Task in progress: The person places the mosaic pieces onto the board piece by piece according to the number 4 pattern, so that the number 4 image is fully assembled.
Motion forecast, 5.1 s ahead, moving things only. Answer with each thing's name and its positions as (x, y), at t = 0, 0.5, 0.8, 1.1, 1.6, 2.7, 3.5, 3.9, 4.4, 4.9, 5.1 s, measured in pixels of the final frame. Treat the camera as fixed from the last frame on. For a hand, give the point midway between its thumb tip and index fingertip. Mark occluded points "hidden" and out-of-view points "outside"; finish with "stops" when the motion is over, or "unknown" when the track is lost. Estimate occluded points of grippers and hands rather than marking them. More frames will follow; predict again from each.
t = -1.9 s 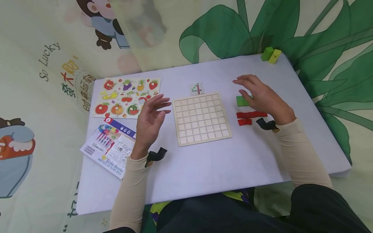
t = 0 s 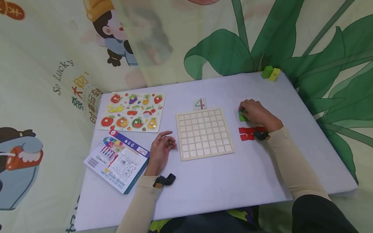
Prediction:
green square mosaic tile: (241, 113) (241, 112) (238, 112) (226, 109) (206, 113) stops
green square mosaic tile: (246, 113) (246, 113) (246, 113) (246, 113) (246, 113) hidden (248, 114) (246, 113) (215, 113) (201, 118) (201, 118)
left hand: (169, 135) (169, 134) (169, 134) (170, 134) (169, 135) (171, 135) (170, 135) (171, 135) (171, 135) (174, 136) (180, 142)
right hand: (240, 114) (241, 113) (238, 111) (226, 108) (203, 111) (234, 106) (249, 115) (245, 113) (216, 113) (200, 116) (200, 117)

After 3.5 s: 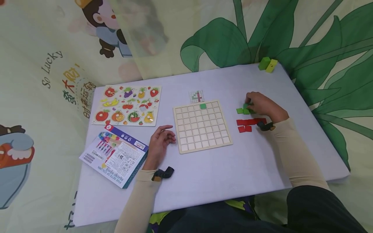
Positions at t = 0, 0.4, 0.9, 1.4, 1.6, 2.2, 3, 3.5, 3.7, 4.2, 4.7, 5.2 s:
green square mosaic tile: (246, 106) (243, 106) (213, 106) (199, 111) stops
green square mosaic tile: (240, 111) (240, 111) (240, 111) (240, 111) (240, 111) (240, 111) (240, 111) (238, 110) (237, 110) (238, 110) (233, 108) (212, 107)
left hand: (168, 129) (169, 129) (169, 129) (172, 130) (178, 136) stops
right hand: (246, 107) (243, 105) (214, 106) (198, 109) (198, 110) (196, 112) (239, 104) (237, 111) (237, 111) (236, 112) (231, 109) (210, 109)

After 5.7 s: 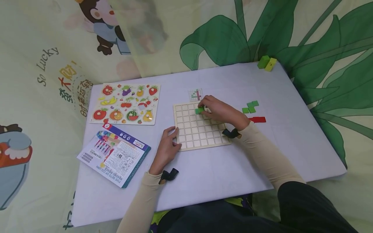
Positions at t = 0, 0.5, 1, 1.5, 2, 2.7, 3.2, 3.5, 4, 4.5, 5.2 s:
green square mosaic tile: (200, 110) (199, 112) (193, 117) stops
green square mosaic tile: (245, 111) (245, 111) (245, 111) (245, 111) (245, 111) (246, 110) (245, 109) (242, 108) (211, 114) (189, 123) (188, 124)
right hand: (199, 112) (197, 113) (191, 118) (191, 119) (194, 116) (245, 111) (244, 112) (240, 110) (209, 116) (187, 124) (186, 126)

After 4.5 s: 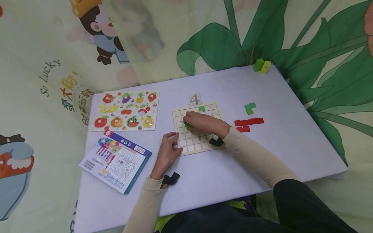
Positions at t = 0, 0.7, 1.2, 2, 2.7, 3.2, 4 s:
right hand: (186, 127) (185, 129) (184, 130) (192, 125) (248, 106) stops

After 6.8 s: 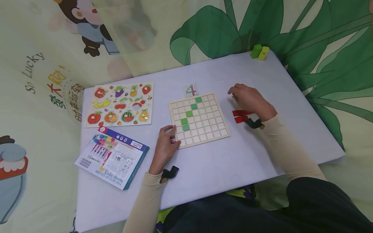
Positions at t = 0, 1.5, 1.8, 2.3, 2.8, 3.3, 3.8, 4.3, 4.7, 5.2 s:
green square mosaic tile: hidden (215, 104) (196, 119) (192, 124) stops
green square mosaic tile: (251, 95) (251, 95) (251, 95) (251, 95) (251, 95) (251, 95) (251, 94) (251, 96) (243, 94) (212, 110)
right hand: (229, 99) (214, 106) (194, 121) (189, 126) (190, 127) (199, 117) (248, 96) (249, 98) (242, 96) (211, 112)

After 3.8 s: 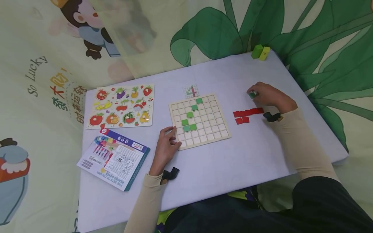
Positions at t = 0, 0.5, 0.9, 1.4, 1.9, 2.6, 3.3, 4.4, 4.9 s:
green square mosaic tile: (252, 95) (252, 96) (244, 95) (212, 111) (198, 124) stops
right hand: (249, 97) (250, 99) (242, 96) (211, 113) (196, 126) (198, 128) (197, 128) (226, 108) (234, 112)

